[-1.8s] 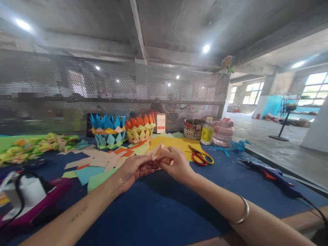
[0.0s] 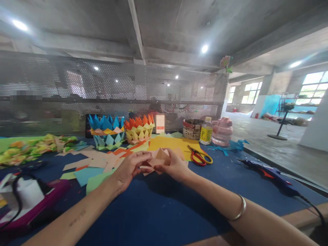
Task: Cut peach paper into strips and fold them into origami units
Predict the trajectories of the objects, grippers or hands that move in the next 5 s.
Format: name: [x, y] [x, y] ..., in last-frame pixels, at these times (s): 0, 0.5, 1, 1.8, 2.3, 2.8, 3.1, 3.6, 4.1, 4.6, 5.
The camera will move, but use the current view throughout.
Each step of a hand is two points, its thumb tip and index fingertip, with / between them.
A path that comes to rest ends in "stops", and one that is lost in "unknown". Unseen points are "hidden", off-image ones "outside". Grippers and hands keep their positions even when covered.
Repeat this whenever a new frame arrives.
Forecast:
folded peach paper origami unit: [160, 158] [152, 156] [153, 160] [151, 154] [151, 155] [151, 155] [151, 154] [151, 155] [151, 151] [154, 150] [155, 150]
left hand: [154, 155]/[154, 158] [148, 152]/[147, 152] [152, 155]/[151, 155] [147, 153]/[147, 152] [148, 150]/[148, 150] [150, 153]/[149, 154] [150, 154]/[149, 154] [147, 152]/[145, 148] [143, 151]/[142, 148] [147, 153]/[146, 150] [151, 153]/[152, 150]
right hand: [154, 167]/[159, 154] [162, 149]/[158, 155] [156, 156]/[157, 163] [157, 155]/[158, 162] [157, 155]/[160, 160] [157, 155]/[160, 160] [156, 155]/[159, 160] [157, 155]/[159, 160] [160, 150]/[158, 152] [161, 149]/[157, 154] [162, 148]/[160, 155]

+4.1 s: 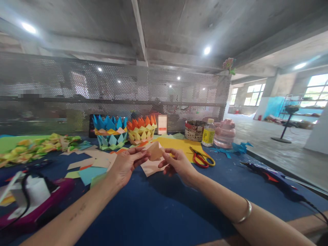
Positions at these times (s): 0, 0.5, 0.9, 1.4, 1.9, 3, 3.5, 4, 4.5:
folded peach paper origami unit: [154, 152] [156, 151] [158, 151] [159, 151] [158, 153] [157, 155] [157, 157] stops
left hand: [146, 152]/[145, 148] [150, 154]/[149, 151] [154, 154]/[155, 151] [154, 154]/[155, 153] [154, 156]/[153, 156] [154, 155]/[149, 150] [154, 156]/[150, 151] [156, 161]/[154, 162] [156, 160]/[153, 162]
right hand: [162, 151]/[161, 153] [164, 150]/[160, 155] [165, 149]/[163, 156] [165, 150]/[164, 157] [162, 154]/[162, 159] [163, 154]/[165, 158] [160, 156]/[160, 162] [162, 158]/[162, 162] [164, 157]/[164, 160]

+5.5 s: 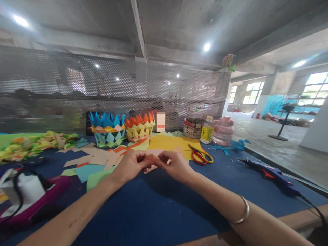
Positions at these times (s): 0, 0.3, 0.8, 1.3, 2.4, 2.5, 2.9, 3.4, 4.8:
left hand: [157, 161]/[153, 165] [158, 161]/[154, 166] [154, 155]/[147, 155] [153, 157]/[149, 156] [154, 158]/[152, 155] [154, 158]/[152, 155] [152, 159]/[151, 157] [156, 157]/[154, 157] [159, 158]/[156, 150]
right hand: [156, 162]/[159, 166] [157, 164]/[162, 168] [159, 156]/[160, 152] [160, 157]/[160, 154] [158, 157]/[157, 156] [157, 158]/[157, 157] [160, 158]/[156, 159] [161, 158]/[155, 159] [157, 157]/[158, 162]

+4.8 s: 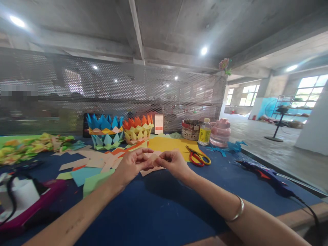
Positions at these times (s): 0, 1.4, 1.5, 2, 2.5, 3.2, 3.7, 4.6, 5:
folded peach paper origami unit: [153, 159] [155, 155] [155, 154] [173, 140] [170, 153] [169, 156] hidden hidden hidden
peach paper sheet: [153, 166] [153, 166] [153, 166] [153, 166] [153, 166] [153, 166] [151, 163] [149, 166] [146, 164]
left hand: [157, 160]/[154, 152] [152, 159]/[147, 164] [151, 158]/[146, 164] [152, 161]/[148, 165] [151, 161]/[148, 166] [144, 162]/[144, 158] [146, 166]/[143, 157] [150, 166]/[148, 153] [149, 159]/[150, 160]
right hand: [155, 159]/[156, 164] [161, 153]/[160, 158] [161, 152]/[161, 157] [177, 142]/[177, 147] [176, 152]/[176, 156] [172, 152]/[171, 151] [162, 161]/[161, 158] [160, 162]/[158, 155] [159, 158]/[158, 153]

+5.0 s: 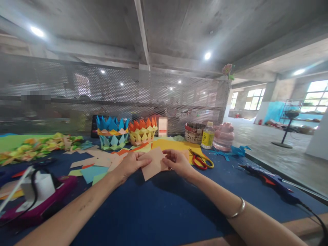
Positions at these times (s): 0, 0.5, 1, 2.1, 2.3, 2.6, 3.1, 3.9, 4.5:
right hand: [163, 160]/[162, 155] [162, 159]/[164, 161] [167, 162]/[164, 150] [163, 155]/[168, 159] [163, 155]/[168, 157] [163, 156]/[166, 149] [162, 157]/[166, 163] [158, 163]/[163, 169] [164, 159]/[165, 163]

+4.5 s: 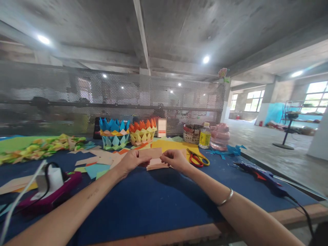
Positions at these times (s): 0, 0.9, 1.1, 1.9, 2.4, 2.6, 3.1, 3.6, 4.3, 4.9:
peach paper sheet: [151, 154] [155, 156] [156, 155] [158, 153] [158, 154] [153, 158] [159, 153] [153, 156] [154, 156] [154, 159]
left hand: [152, 158]/[149, 160] [154, 161]/[151, 164] [154, 161]/[151, 163] [151, 157]/[149, 160] [152, 157]/[152, 155] [156, 162]/[158, 160] [149, 156]/[147, 159] [154, 160]/[151, 162] [150, 149]/[152, 155] [152, 154]/[154, 158]
right hand: [161, 157]/[162, 160] [158, 159]/[165, 165] [158, 158]/[164, 164] [162, 156]/[170, 161] [161, 157]/[169, 161] [157, 160]/[164, 165] [163, 155]/[170, 160] [159, 158]/[164, 162] [163, 157]/[162, 151] [165, 156]/[161, 150]

